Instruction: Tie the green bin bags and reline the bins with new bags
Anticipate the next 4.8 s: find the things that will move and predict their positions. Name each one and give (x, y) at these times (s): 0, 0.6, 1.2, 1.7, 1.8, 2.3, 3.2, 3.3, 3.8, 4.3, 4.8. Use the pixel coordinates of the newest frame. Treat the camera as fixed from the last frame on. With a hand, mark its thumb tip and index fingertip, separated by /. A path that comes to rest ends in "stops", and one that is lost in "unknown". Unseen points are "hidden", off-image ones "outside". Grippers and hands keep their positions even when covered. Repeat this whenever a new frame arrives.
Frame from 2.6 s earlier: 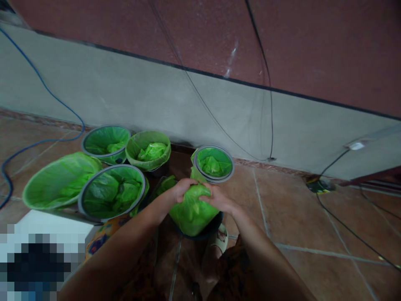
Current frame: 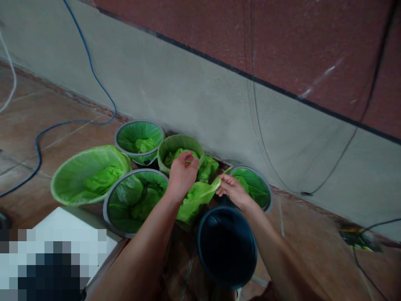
empty green bin bag: (197, 198) (202, 203) (269, 193) (252, 209) (252, 220) (276, 273) (292, 276) (293, 276) (273, 258) (264, 285) (287, 265)
left hand: (197, 160)/(195, 155) (222, 201)/(219, 186) (206, 192)/(207, 174) (222, 179)/(225, 175) (234, 189)/(240, 185) (287, 250)/(299, 257) (296, 253)/(282, 239) (297, 249)/(282, 236) (258, 202)/(254, 196) (277, 237)/(282, 233) (255, 229)/(263, 227)
right hand: (215, 182)/(214, 185) (240, 175)/(235, 176) outside (312, 247)/(309, 236) (298, 250)/(297, 237) (286, 259)/(281, 253) (343, 245)/(327, 233) (346, 245)/(329, 233) (314, 249)/(307, 242) (286, 243)/(275, 231) (344, 251)/(329, 234)

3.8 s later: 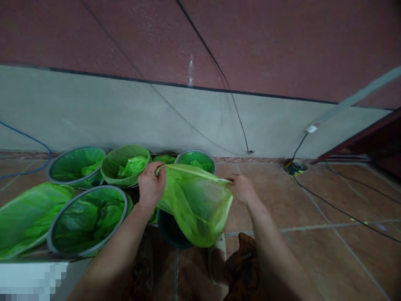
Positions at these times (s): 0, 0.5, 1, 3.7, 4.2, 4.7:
empty green bin bag: (195, 203) (186, 222) (200, 202) outside outside outside
left hand: (165, 169)/(166, 167) (190, 187)/(193, 183) (181, 190)/(185, 186) (214, 259)/(221, 251) outside/(226, 251) (224, 292)/(207, 238)
right hand: (227, 184)/(224, 182) (197, 188)/(190, 184) (221, 173)/(213, 168) outside outside outside/(290, 284)

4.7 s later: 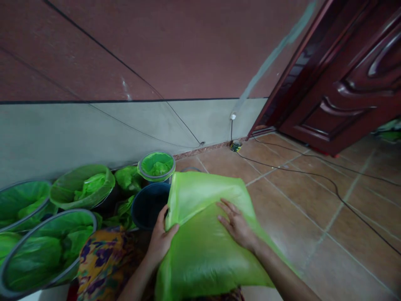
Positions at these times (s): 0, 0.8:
empty green bin bag: (210, 234) (195, 232)
left hand: (180, 224)/(168, 205) (160, 221)/(154, 203)
right hand: (219, 216)/(217, 204) (224, 213)/(217, 216)

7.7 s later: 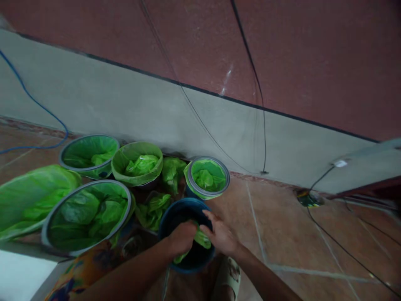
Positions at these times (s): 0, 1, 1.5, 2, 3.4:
empty green bin bag: (199, 237) (201, 237) (191, 222) (195, 238) (193, 240)
left hand: (193, 236)/(199, 233) (186, 217)/(182, 218) (171, 214)/(170, 211) (172, 231)/(178, 225) (178, 208)/(178, 208)
right hand: (203, 223)/(202, 210) (212, 238)/(210, 239) (213, 236)/(214, 238) (221, 252)/(220, 249) (219, 217)/(217, 223)

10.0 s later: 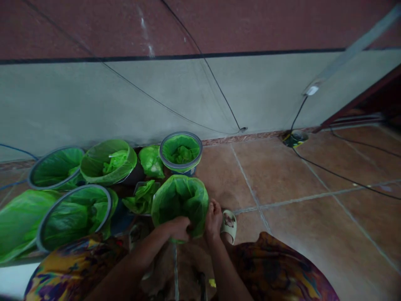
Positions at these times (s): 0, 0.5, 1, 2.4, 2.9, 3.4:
left hand: (193, 237)/(195, 233) (198, 208)/(200, 210) (190, 213)/(191, 211) unknown
right hand: (213, 204)/(212, 200) (212, 205)/(210, 200) (212, 203)/(212, 198) (202, 190)/(203, 184) (202, 183)/(201, 177) (200, 184)/(199, 180)

